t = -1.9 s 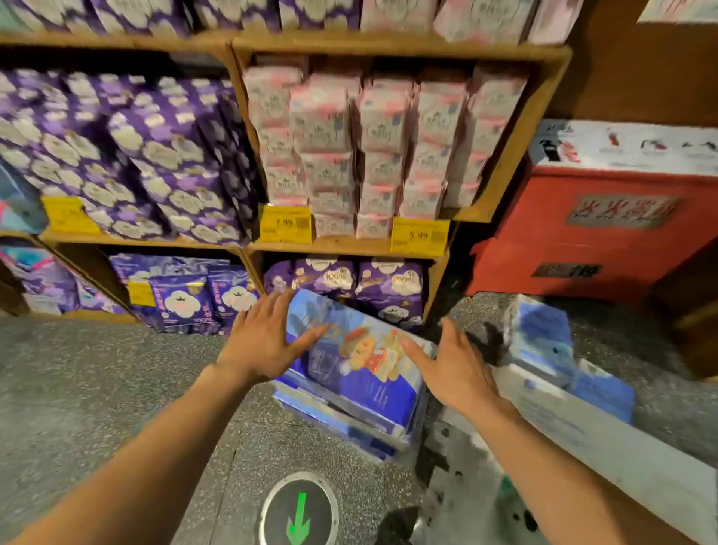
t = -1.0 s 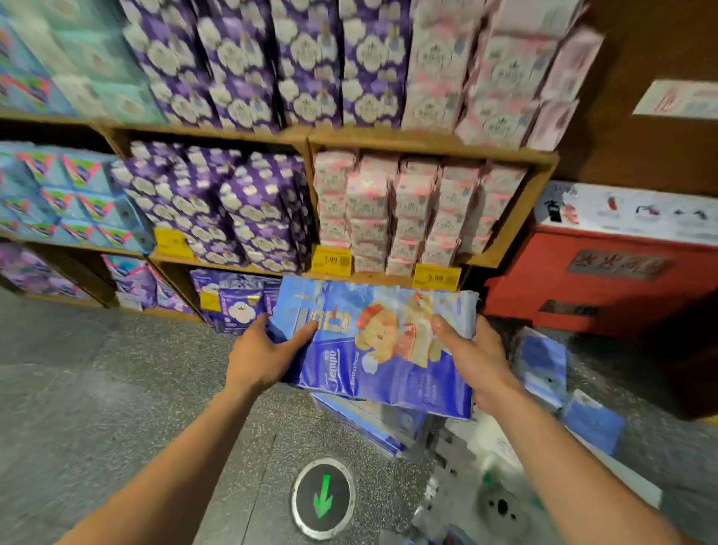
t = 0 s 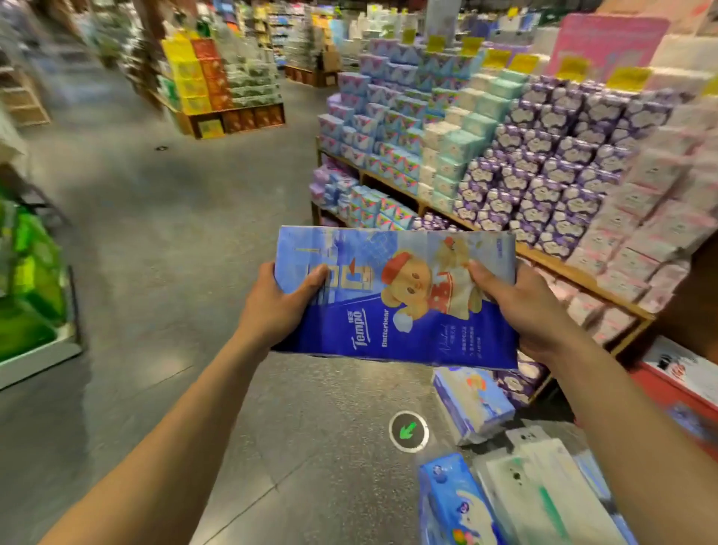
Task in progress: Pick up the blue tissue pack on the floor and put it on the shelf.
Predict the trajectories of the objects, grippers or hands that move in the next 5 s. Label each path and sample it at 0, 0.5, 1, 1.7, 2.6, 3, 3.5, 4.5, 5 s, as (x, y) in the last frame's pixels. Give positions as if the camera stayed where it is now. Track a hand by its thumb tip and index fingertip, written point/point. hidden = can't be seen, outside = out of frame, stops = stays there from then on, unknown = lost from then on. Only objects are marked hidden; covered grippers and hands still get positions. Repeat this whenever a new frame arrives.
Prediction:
blue Tempo bear tissue pack: (396, 297) outside outside outside hidden hidden hidden hidden hidden
left hand: (325, 268)/(300, 267) outside outside unknown
right hand: (470, 266)/(469, 264) outside/(23, 253) outside outside outside unknown

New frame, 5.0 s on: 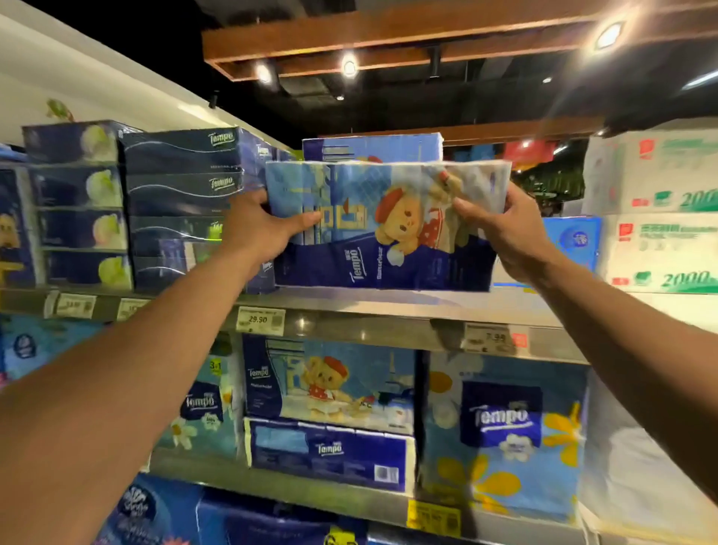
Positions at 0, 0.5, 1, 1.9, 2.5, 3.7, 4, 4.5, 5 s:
blue Tempo bear tissue pack: (385, 225) (351, 249) (351, 246) (429, 262) hidden hidden hidden hidden hidden
left hand: (319, 217)/(297, 200) (328, 256)/(309, 185) (329, 253)/(318, 201) (625, 392)/(565, 282) unknown
right hand: (456, 203)/(463, 189) (406, 257)/(415, 240) (390, 252)/(421, 244) (667, 379)/(663, 309) unknown

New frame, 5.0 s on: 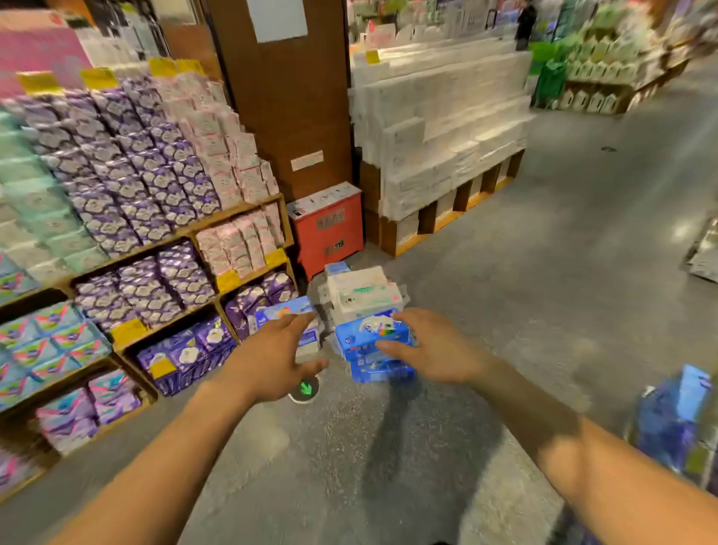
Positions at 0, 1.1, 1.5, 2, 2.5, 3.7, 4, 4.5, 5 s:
blue Tempo bear tissue pack: (285, 314) (285, 314) (286, 315) (292, 328) (259, 272) outside outside hidden hidden
left hand: (328, 358)/(314, 306) (237, 239)/(224, 231) (263, 294)/(250, 287) (268, 309)/(262, 317) (226, 249)/(219, 259) outside unknown
right hand: (381, 345)/(394, 318) (271, 240)/(285, 243) (284, 288)/(296, 295) (294, 307)/(298, 306) (257, 234)/(270, 240) outside outside unknown

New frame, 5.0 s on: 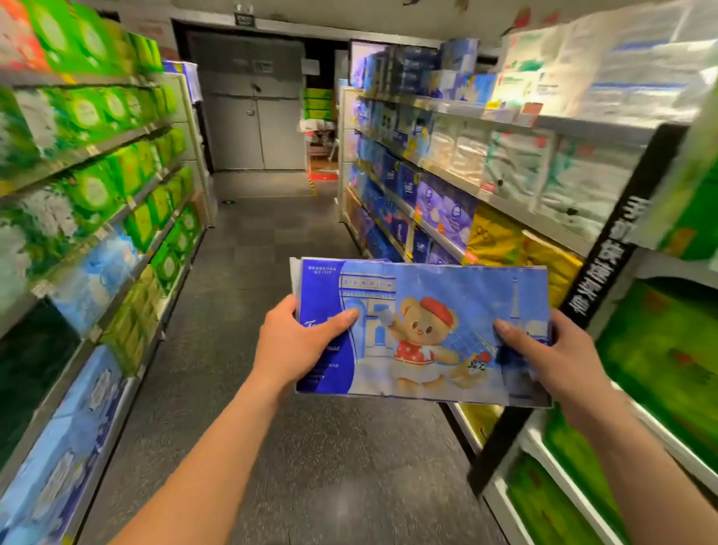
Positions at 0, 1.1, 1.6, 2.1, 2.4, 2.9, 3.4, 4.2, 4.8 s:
blue Tempo bear tissue pack: (423, 331) (377, 153) (377, 132) (405, 109) (419, 95) (456, 50) (480, 45) (494, 51) (495, 53)
left hand: (355, 311)/(330, 309) (340, 121)/(334, 121) (333, 97)/(333, 98) (353, 83)/(355, 82) (365, 73)/(368, 72) (391, 54)/(396, 49) (418, 48)/(420, 44) (429, 65)/(427, 46) (403, 80)/(409, 64)
right hand: (499, 324)/(509, 312) (391, 128)/(397, 127) (370, 108)/(375, 111) (382, 90)/(389, 94) (394, 78)/(396, 81) (407, 53)/(414, 50) (421, 48)/(435, 43) (444, 53)/(453, 53) (410, 78)/(421, 63)

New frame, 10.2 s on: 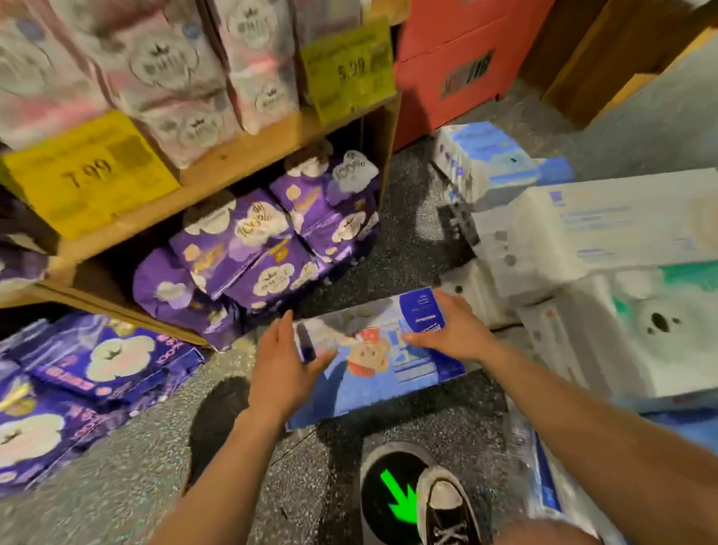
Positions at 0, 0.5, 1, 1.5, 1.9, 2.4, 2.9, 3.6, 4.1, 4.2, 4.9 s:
blue Tempo bear tissue pack: (370, 357) (366, 358) (380, 330) hidden hidden hidden hidden hidden hidden hidden hidden
left hand: (336, 350)/(288, 311) (326, 355)/(287, 335) (251, 306)/(149, 261) unknown
right hand: (399, 339)/(420, 306) (402, 333)/(410, 324) (503, 233)/(515, 222) unknown

